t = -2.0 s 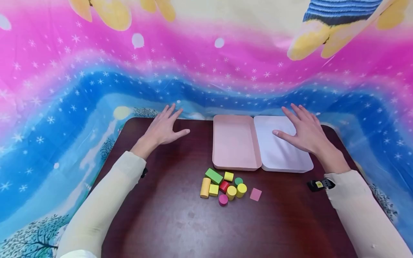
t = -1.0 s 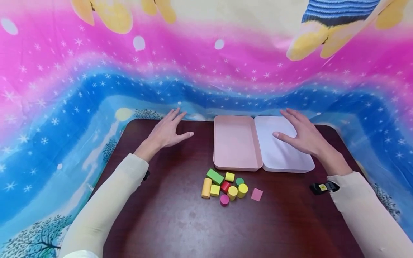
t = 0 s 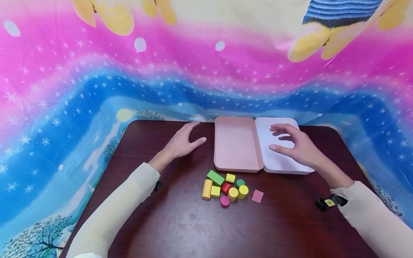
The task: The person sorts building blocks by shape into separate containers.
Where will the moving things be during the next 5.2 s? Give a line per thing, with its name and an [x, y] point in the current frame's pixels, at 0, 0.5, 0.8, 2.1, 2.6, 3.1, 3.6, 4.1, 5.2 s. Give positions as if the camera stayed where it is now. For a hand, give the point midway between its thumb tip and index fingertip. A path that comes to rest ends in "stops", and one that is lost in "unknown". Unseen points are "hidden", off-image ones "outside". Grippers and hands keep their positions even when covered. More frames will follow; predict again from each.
left hand: [204, 130] [208, 131] [210, 130] [215, 136] [216, 138] [218, 139] stops
right hand: [274, 137] [267, 150] [265, 158] [258, 188] [258, 193] stops

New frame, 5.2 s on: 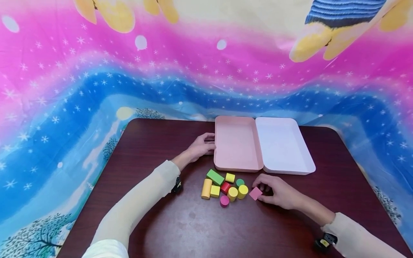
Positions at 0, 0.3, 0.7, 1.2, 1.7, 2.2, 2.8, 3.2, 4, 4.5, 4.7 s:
pink cube block: [256, 193] [255, 193] [256, 191] [255, 186] [256, 181] [257, 174] [255, 167] [253, 164] [250, 157] [247, 153] [247, 154]
right hand: [258, 193] [258, 193] [258, 192] [259, 187] [259, 183] [260, 175] [258, 169] [257, 165] [253, 158] [250, 154] [250, 154]

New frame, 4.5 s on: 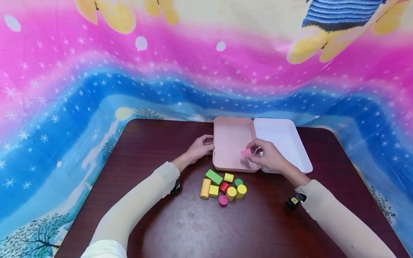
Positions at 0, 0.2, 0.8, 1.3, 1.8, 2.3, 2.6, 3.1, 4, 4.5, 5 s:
pink cube block: [246, 153] [245, 154] [244, 157] [242, 161] stops
right hand: [249, 154] [248, 154] [247, 157] [246, 156] [245, 155] [243, 157] [243, 159] [243, 163] [245, 179] [244, 181] [244, 183]

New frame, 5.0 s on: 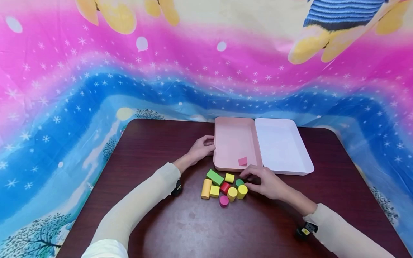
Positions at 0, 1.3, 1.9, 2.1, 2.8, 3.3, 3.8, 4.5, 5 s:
green cylinder block: [239, 183] [239, 183] [239, 183] [239, 183] [240, 183] [241, 182] [242, 183] [246, 178] [247, 174]
right hand: [244, 183] [243, 183] [243, 184] [244, 185] [241, 184] [243, 184] [243, 184] [247, 179] [248, 175]

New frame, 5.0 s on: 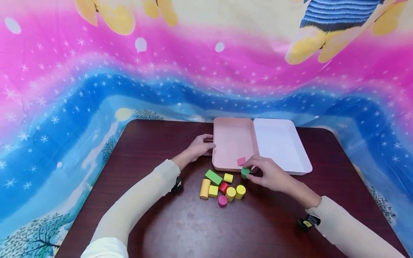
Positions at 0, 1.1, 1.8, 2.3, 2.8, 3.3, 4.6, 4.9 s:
green cylinder block: [245, 173] [249, 161] [245, 154] [239, 152] [237, 151] [234, 153] [233, 158] [233, 158]
right hand: [246, 175] [251, 163] [247, 155] [241, 152] [239, 151] [236, 152] stops

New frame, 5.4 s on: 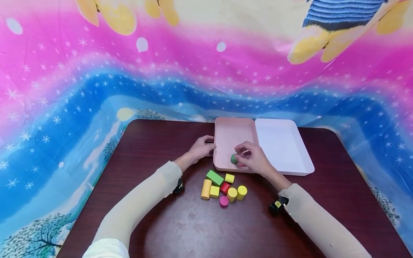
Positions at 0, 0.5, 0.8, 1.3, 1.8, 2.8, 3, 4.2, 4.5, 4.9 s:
right hand: [236, 154] [237, 154] [237, 154] [237, 154] [230, 157] [222, 168] [219, 170] [206, 186] [205, 188] [205, 190]

